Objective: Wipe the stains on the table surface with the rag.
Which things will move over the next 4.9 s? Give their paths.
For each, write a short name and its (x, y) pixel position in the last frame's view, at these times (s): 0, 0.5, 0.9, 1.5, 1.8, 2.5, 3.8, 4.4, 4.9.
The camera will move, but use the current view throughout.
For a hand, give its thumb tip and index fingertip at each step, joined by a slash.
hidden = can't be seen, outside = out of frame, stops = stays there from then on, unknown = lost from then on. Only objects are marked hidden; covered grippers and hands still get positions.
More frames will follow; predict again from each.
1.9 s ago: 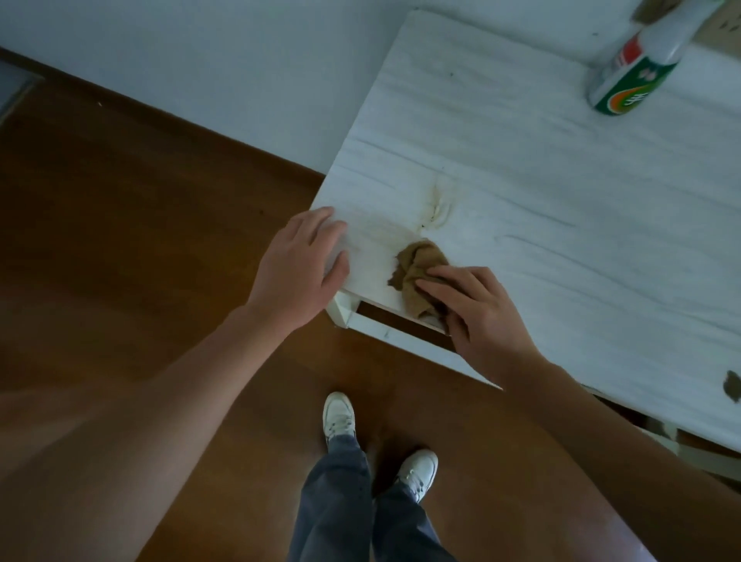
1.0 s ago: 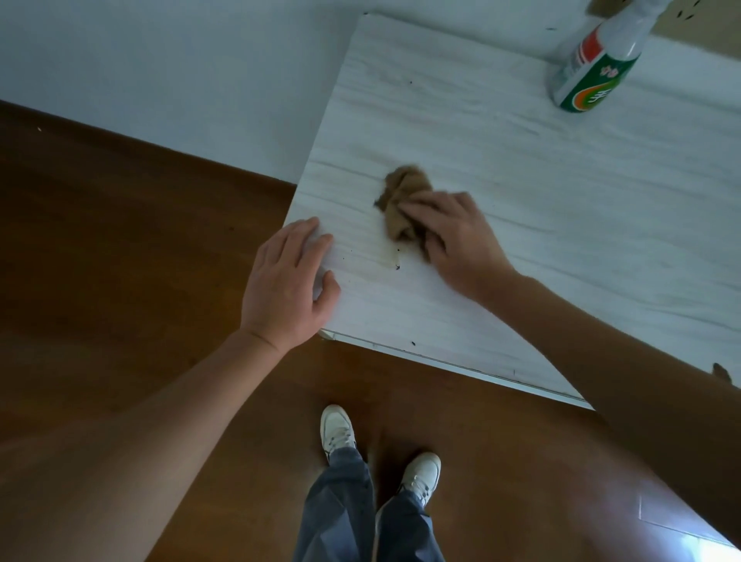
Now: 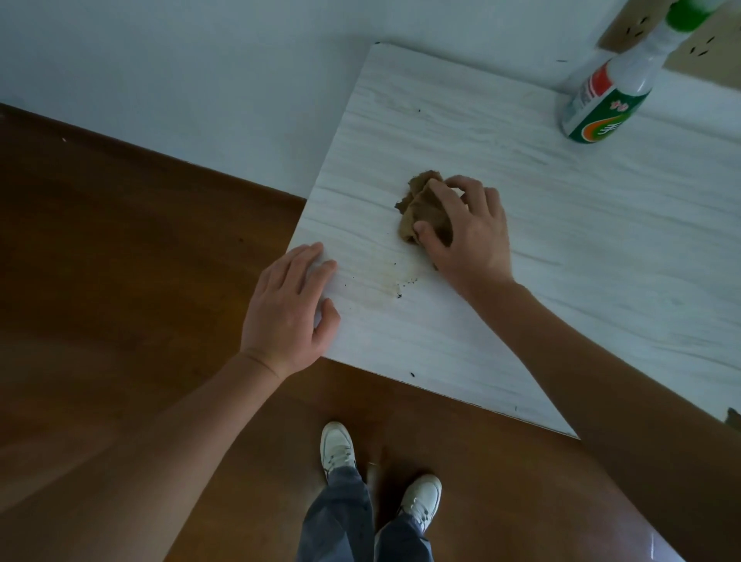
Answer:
brown rag: (425, 209) (447, 157) (392, 276) (374, 335) (447, 223) (415, 367) (357, 282) (475, 120) (441, 199)
right hand: (423, 225)/(435, 189) (448, 175)/(452, 153) (410, 298)/(394, 274) (393, 352)/(376, 329) (458, 241)/(452, 215) (438, 385)/(424, 361) (384, 298)/(368, 278) (502, 133)/(482, 113) (471, 208)/(451, 194)

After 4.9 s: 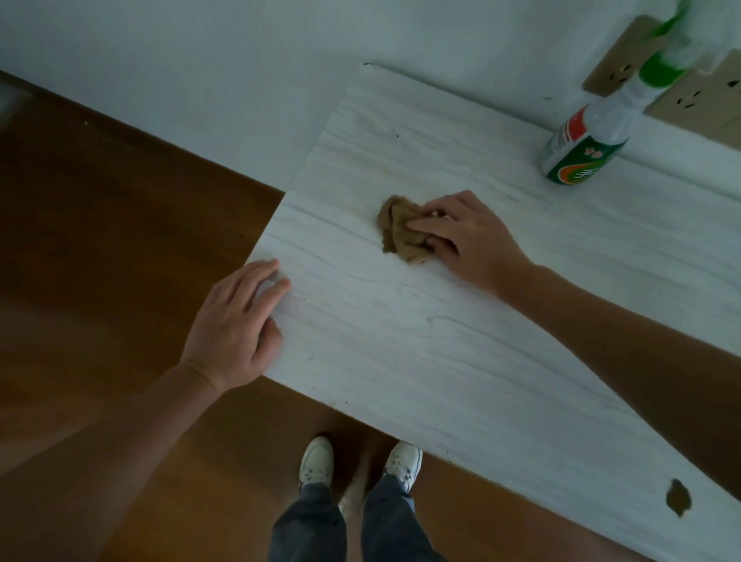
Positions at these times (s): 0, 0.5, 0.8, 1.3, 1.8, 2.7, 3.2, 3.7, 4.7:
brown rag: (405, 228) (446, 192) (403, 274) (357, 301) (300, 304) (422, 373) (517, 408) (522, 317) (522, 309)
white spray bottle with green label: (602, 127) (602, 127) (602, 127) (602, 127) (602, 127) (602, 127) (602, 127) (602, 127) (535, 98)
left hand: (273, 315)/(281, 283) (274, 316)/(282, 283) (276, 316)/(280, 283) (274, 316)/(282, 283) (273, 314)/(276, 287) (315, 343)/(316, 308) (422, 359)/(425, 323) (418, 360)/(422, 321) (413, 358)/(421, 320)
right hand: (434, 241)/(415, 224) (468, 215)/(458, 190) (423, 304)/(415, 275) (379, 328)/(370, 300) (300, 342)/(305, 311) (427, 408)/(432, 378) (518, 439)/(531, 407) (530, 340)/(537, 307) (513, 150)/(541, 138)

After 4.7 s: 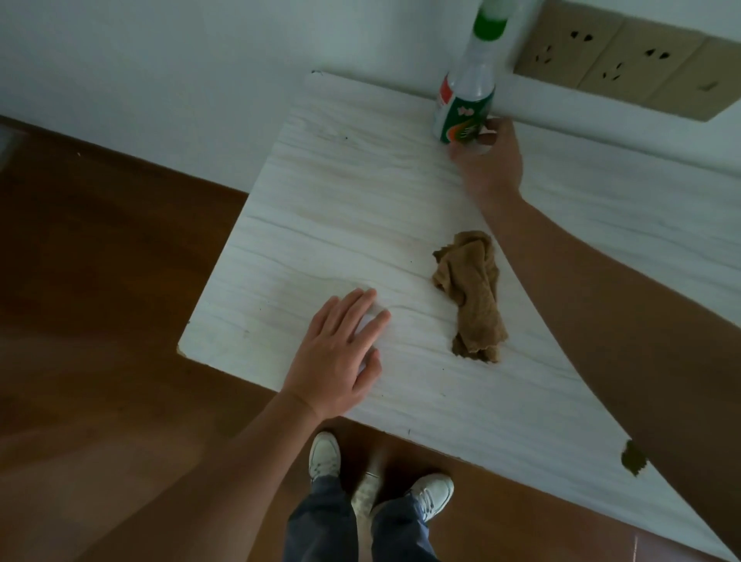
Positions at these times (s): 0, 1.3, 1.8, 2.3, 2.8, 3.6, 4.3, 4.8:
brown rag: (472, 292) (441, 185) (499, 150) (437, 353) (504, 184) (435, 347) (490, 283) (459, 317)
white spray bottle with green label: (470, 88) (416, 88) stops
right hand: (451, 141)/(481, 126) (459, 208)/(449, 184) (509, 165)/(502, 134) (465, 368)/(442, 342) (529, 206)/(512, 179) (460, 361)/(455, 327) (491, 310)/(503, 271) (483, 341)/(482, 318)

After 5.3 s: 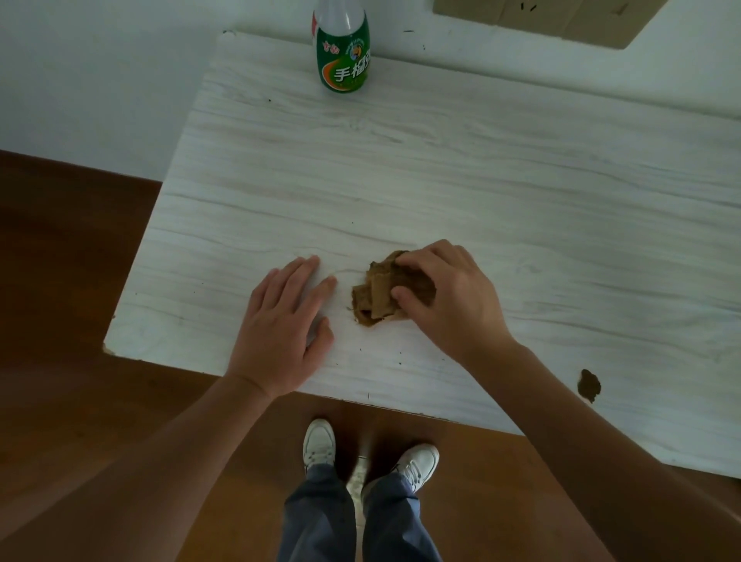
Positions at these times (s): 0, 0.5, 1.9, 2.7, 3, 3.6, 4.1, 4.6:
brown rag: (390, 289) (424, 203) (390, 104) (377, 283) (384, 331) (375, 350) (384, 361) (449, 352)
left hand: (324, 317)/(327, 277) (324, 317)/(325, 277) (322, 317)/(324, 277) (324, 318)/(320, 282) (316, 324)/(314, 282) (290, 355)/(287, 307) (349, 337)/(341, 295) (421, 331)/(407, 299)
right hand: (398, 287)/(400, 260) (441, 216)/(437, 191) (395, 113)/(391, 88) (387, 310)/(385, 278) (400, 357)/(398, 325) (393, 375)/(391, 345) (395, 387)/(390, 353) (455, 382)/(454, 352)

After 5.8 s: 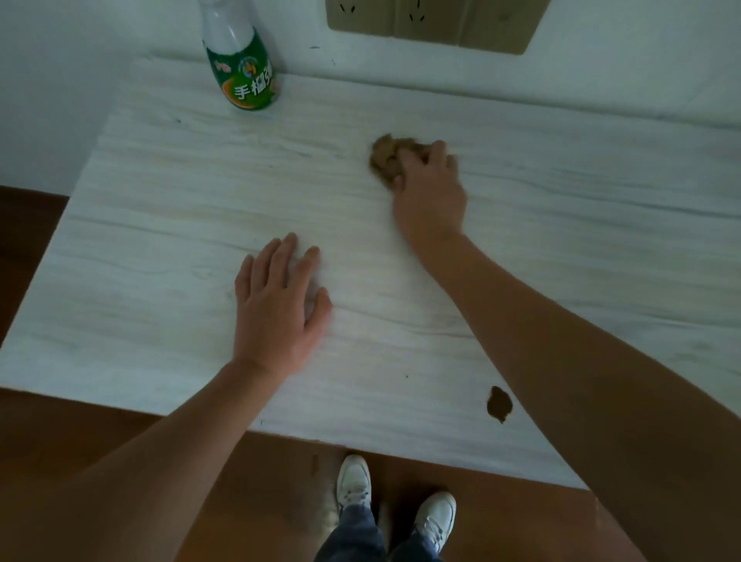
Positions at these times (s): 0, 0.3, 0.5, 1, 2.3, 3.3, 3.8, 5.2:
brown rag: (394, 159) (342, 145) (434, 100) (385, 163) (381, 105) (446, 127) (387, 374) (544, 326)
left hand: (320, 290)/(309, 255) (318, 289)/(309, 252) (318, 289)/(309, 252) (320, 289)/(309, 252) (318, 289)/(308, 252) (318, 287)/(308, 251) (321, 290)/(309, 251) (348, 362)/(334, 314)
right hand: (404, 180)/(404, 156) (366, 156)/(351, 135) (454, 114)/(450, 101) (411, 174)/(398, 147) (409, 95)/(385, 84) (468, 135)/(458, 115) (419, 381)/(394, 358) (569, 339)/(559, 303)

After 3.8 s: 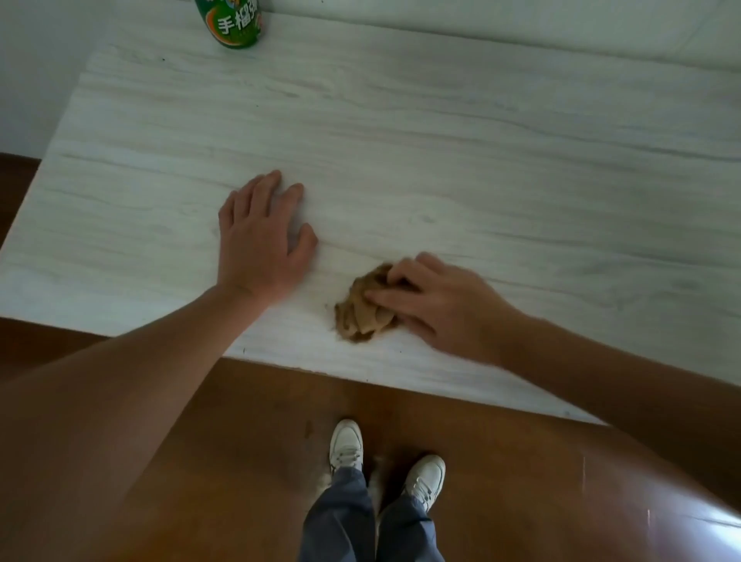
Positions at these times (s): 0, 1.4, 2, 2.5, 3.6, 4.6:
brown rag: (368, 306) (526, 258) (402, 328) (407, 337) (545, 229) (508, 237)
left hand: (305, 225)/(295, 189) (330, 294)/(318, 250) (327, 293)/(318, 250) stops
right hand: (400, 313)/(376, 291) (549, 270)/(541, 235) (422, 349)/(414, 318) (416, 368)/(420, 336) (573, 249)/(568, 213) (529, 259)/(531, 223)

